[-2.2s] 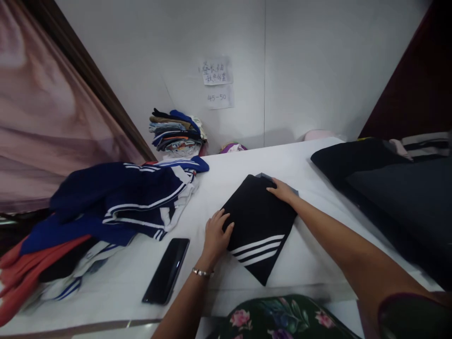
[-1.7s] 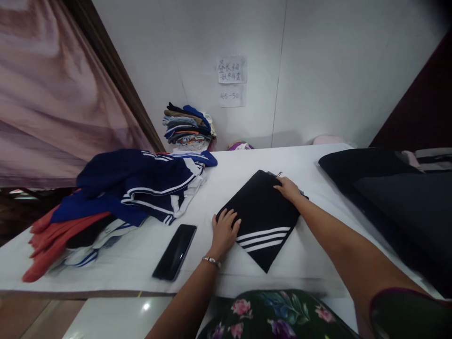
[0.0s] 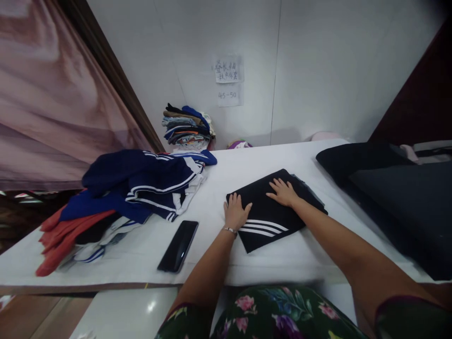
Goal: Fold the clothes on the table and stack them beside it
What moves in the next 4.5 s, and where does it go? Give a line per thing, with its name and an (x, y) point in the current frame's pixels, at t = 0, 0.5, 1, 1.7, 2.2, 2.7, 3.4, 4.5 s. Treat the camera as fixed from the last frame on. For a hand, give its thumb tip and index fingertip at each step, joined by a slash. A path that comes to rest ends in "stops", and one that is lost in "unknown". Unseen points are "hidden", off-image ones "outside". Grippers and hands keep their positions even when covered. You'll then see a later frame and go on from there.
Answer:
left hand: (251, 203)/(243, 194) (245, 200)/(239, 193) (233, 192)/(234, 190) (239, 195)/(239, 189) (245, 199)/(243, 193) (245, 199)/(244, 194) (261, 244)/(259, 223) (241, 206)/(244, 208)
right hand: (267, 193)/(268, 182) (278, 176)/(275, 168) (281, 174)/(282, 173) (279, 174)/(283, 174) (283, 175)/(287, 176) (294, 190)/(294, 182) (324, 221)/(312, 210) (319, 209)/(322, 197)

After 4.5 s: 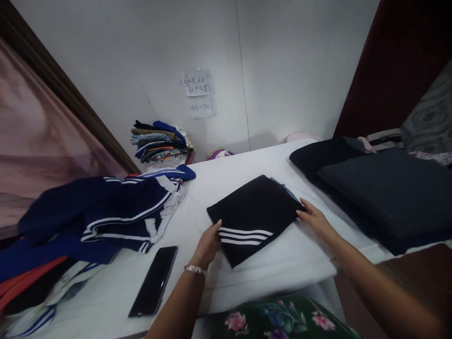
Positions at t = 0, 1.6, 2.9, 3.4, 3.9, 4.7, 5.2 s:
black garment with three white stripes: (254, 215) (248, 209) (344, 127) (341, 127) (338, 127) (269, 165) (269, 165)
left hand: (222, 220)/(225, 222) (218, 219)/(214, 220) (311, 151)/(301, 150) unknown
right hand: (297, 209)/(298, 197) (287, 188)/(284, 186) (358, 147)/(362, 144) unknown

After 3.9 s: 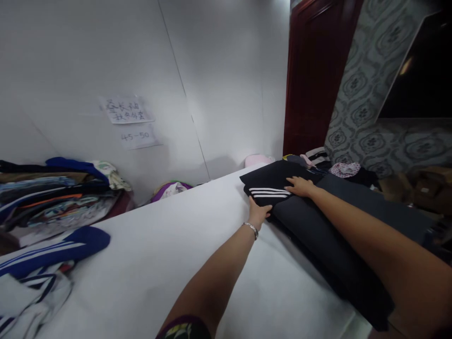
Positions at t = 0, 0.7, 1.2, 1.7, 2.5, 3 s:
black garment with three white stripes: (275, 180) (133, 328) stops
left hand: (276, 207)/(257, 194) (257, 268)/(254, 257) (151, 327)/(159, 306) outside unknown
right hand: (285, 188)/(287, 180) (279, 218)/(275, 207) unknown

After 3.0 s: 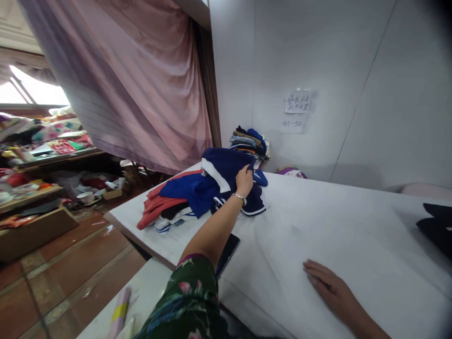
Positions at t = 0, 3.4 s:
navy zip jacket with white collar and trim: (233, 179) (335, 249)
left hand: (249, 168)/(252, 165) (283, 187)/(281, 182)

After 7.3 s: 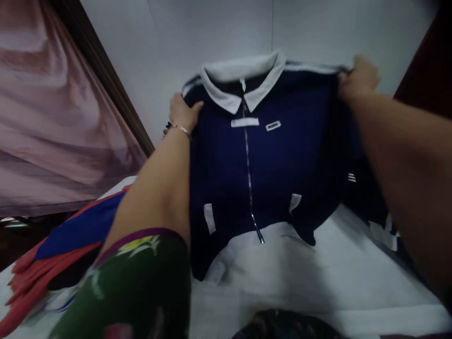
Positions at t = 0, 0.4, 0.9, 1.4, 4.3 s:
navy zip jacket with white collar and trim: (253, 165) (250, 204) (252, 205) (262, 231) (271, 246)
left hand: (205, 106)/(186, 100) (231, 215)/(230, 213) (226, 244)/(237, 232) (231, 302)/(248, 288) (280, 179)/(277, 177)
right hand: (334, 80)/(326, 86) (302, 204)/(297, 200) (296, 224)/(290, 212) (355, 285)/(357, 290) (301, 173)/(289, 165)

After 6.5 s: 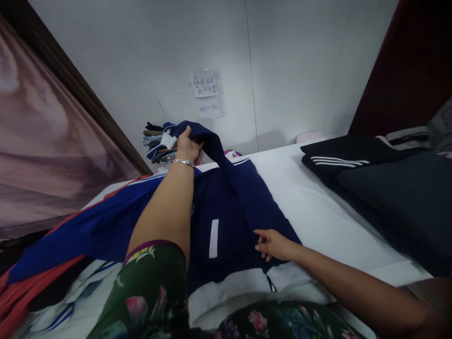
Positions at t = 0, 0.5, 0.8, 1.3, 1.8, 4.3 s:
left hand: (187, 122)/(194, 124) (227, 185)/(228, 193) (256, 215)/(252, 216) (252, 222)/(240, 213) (255, 246)/(242, 221) (247, 224)/(254, 210)
right hand: (256, 248)/(251, 232) (306, 246)/(301, 231) (302, 258)/(297, 232) (297, 267)/(290, 249) (298, 281)/(285, 265) unknown

